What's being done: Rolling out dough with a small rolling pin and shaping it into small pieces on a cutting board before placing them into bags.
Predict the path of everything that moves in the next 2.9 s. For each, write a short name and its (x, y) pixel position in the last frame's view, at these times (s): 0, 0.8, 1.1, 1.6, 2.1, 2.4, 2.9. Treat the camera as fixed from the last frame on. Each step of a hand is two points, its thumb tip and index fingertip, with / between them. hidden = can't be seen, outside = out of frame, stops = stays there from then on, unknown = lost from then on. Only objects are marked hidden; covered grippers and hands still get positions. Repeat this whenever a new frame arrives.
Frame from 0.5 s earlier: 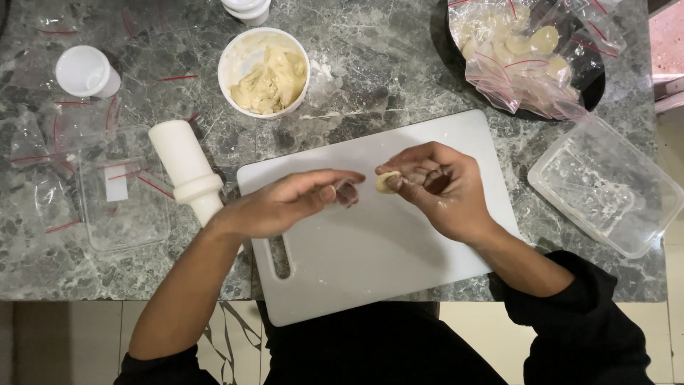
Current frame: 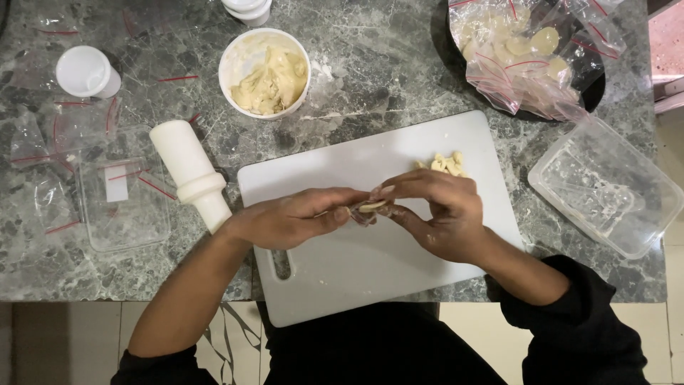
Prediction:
left hand: (350, 210)/(385, 205) (353, 213)/(384, 208) (344, 215)/(382, 189) (338, 205)/(378, 192) (339, 194)/(370, 171) (327, 180)/(355, 163) (321, 170)/(348, 161)
right hand: (382, 208)/(381, 190) (383, 216)/(374, 204) (391, 224)/(388, 211) (389, 218)/(383, 201) (392, 197)/(392, 198) (539, 20)/(532, 28) (505, 71)/(501, 66)

